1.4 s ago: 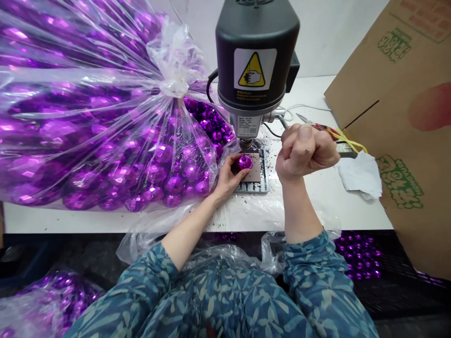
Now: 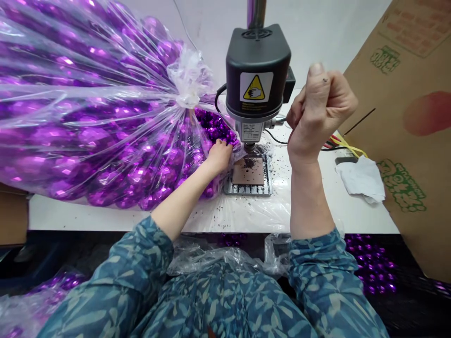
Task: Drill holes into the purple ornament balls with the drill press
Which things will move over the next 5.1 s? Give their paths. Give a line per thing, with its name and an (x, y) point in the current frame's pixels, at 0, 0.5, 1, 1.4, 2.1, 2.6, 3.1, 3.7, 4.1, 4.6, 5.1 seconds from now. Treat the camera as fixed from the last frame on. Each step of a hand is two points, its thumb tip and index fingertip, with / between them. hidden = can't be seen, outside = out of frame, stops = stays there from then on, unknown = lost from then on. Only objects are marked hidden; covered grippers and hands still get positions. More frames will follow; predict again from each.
drill press feed lever: (283, 119) (289, 120) (288, 122) (289, 122) (289, 123) (287, 121) (283, 125) (283, 130) (285, 121) stops
purple ornament ball: hidden (229, 152) (238, 163) (241, 165) (245, 164) (248, 167) (248, 167) (248, 167) (248, 168) hidden hidden
left hand: (230, 156)/(232, 154) (227, 147)/(229, 141) (241, 163)/(234, 155) (244, 166)/(236, 157) (250, 170)/(241, 158) (256, 174)/(245, 161) (255, 174)/(245, 161) (255, 174)/(246, 161) (255, 174)/(244, 161) (241, 266)/(246, 254) (221, 165)/(226, 158)
right hand: (331, 65)/(312, 107) (329, 69)/(309, 113) (322, 71)/(308, 115) (324, 72)/(311, 116) (320, 74)/(310, 118) (326, 82)/(311, 121) (311, 114)/(303, 146) (295, 140)/(296, 162) (326, 69)/(307, 122) (336, 59)/(312, 109) (336, 59)/(309, 109)

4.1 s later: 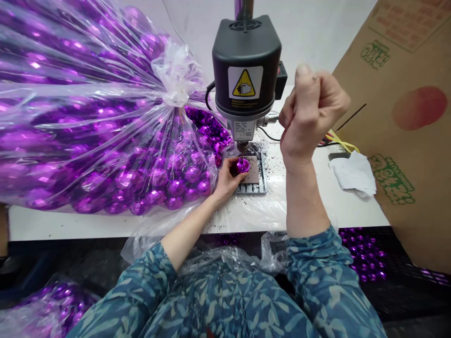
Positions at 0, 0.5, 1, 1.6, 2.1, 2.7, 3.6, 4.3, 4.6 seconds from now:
purple ornament ball: hidden hidden hidden (235, 170) (232, 165) (239, 162) (243, 166) (243, 166) (242, 173)
left hand: (249, 173)/(238, 160) (238, 265)/(243, 253) (215, 164)/(220, 157) (228, 162)/(231, 163) (233, 164)/(223, 160) (240, 164)/(231, 158) (248, 172)/(239, 160) (248, 172)/(239, 160) (247, 181)/(239, 169)
right hand: (318, 61)/(299, 118) (328, 50)/(304, 105) (328, 50)/(302, 105) (321, 61)/(304, 110) (326, 69)/(303, 112) (322, 68)/(304, 114) (307, 83)/(302, 131) unknown

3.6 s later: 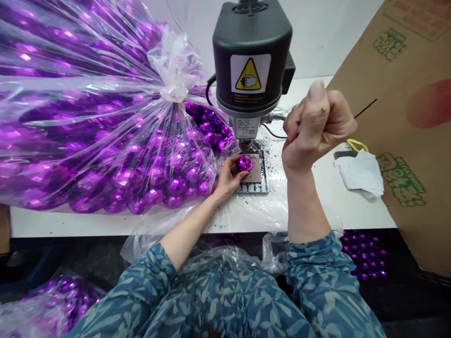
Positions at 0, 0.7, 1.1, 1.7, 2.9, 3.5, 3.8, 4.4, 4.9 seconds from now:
purple ornament ball: hidden hidden hidden hidden (234, 162) (240, 161) (242, 162) (245, 164) (245, 164)
left hand: (250, 171)/(241, 158) (250, 171)/(241, 158) (249, 181)/(240, 168) (222, 156)/(232, 149) (236, 160)/(228, 154) (245, 165)/(235, 154) (247, 168)/(236, 155) (251, 170)/(241, 157) (250, 170)/(240, 158)

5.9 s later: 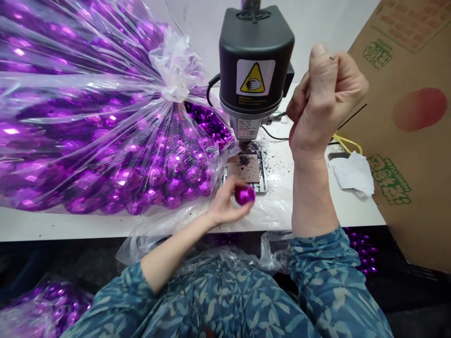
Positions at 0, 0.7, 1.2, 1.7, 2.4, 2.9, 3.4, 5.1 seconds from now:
drill press feed lever: (283, 115) (286, 116) (286, 114) (286, 117) (286, 117) (283, 118) (281, 124) (288, 116)
purple ornament ball: hidden hidden (226, 153) (232, 163) (242, 164) (244, 164) (244, 163) hidden
left hand: (251, 202)/(246, 190) (221, 147)/(228, 144) (220, 145)/(222, 144) (231, 156)/(230, 155) (247, 170)/(240, 156) stops
right hand: (369, 15)/(321, 92) (350, 43)/(313, 100) (335, 44)/(313, 101) (352, 51)/(315, 104) (333, 54)/(316, 109) (326, 83)/(310, 131) (301, 128)/(301, 154) (343, 49)/(313, 107)

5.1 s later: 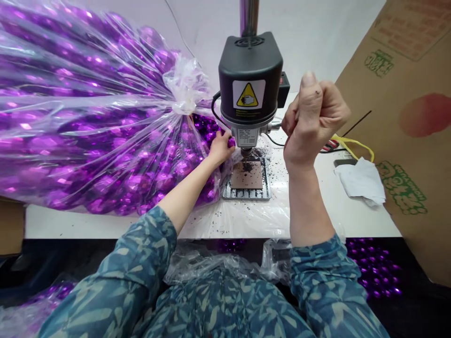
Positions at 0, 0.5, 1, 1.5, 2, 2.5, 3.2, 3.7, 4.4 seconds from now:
purple ornament ball: hidden (237, 172) (240, 168) (246, 171) (246, 170) (246, 170) (244, 178) hidden hidden
right hand: (318, 71)/(303, 118) (321, 77)/(305, 119) (321, 81)/(304, 120) (323, 84)/(306, 120) (304, 113)/(299, 148) (291, 137)/(295, 160) (331, 32)/(308, 102) (324, 58)/(309, 102) (320, 61)/(307, 105)

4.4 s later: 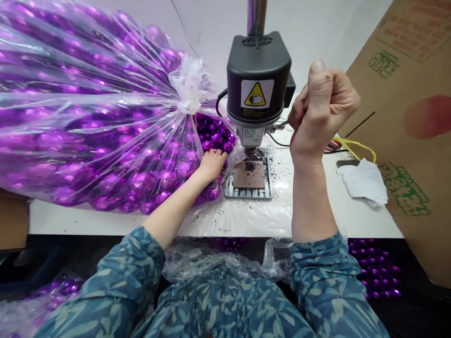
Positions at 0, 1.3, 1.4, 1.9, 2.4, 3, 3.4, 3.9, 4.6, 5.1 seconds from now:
drill press feed lever: (285, 124) (289, 126) (289, 126) (288, 127) (286, 126) (281, 129) (282, 133) (284, 129) (283, 126) (287, 127)
left hand: (221, 167)/(226, 159) (243, 170)/(239, 162) (244, 169)/(239, 160) (249, 176)/(244, 163) (253, 177)/(246, 163) (254, 177)/(245, 164) (254, 177)/(245, 165) (254, 177)/(246, 165) (249, 212)/(251, 212) (230, 155)/(235, 148)
right hand: (331, 63)/(313, 106) (340, 73)/(312, 114) (343, 74)/(311, 114) (322, 66)/(311, 114) (332, 79)/(311, 121) (309, 120)/(303, 152) (300, 134)/(302, 159) (307, 112)/(300, 146) (330, 71)/(311, 115) (333, 70)/(309, 118)

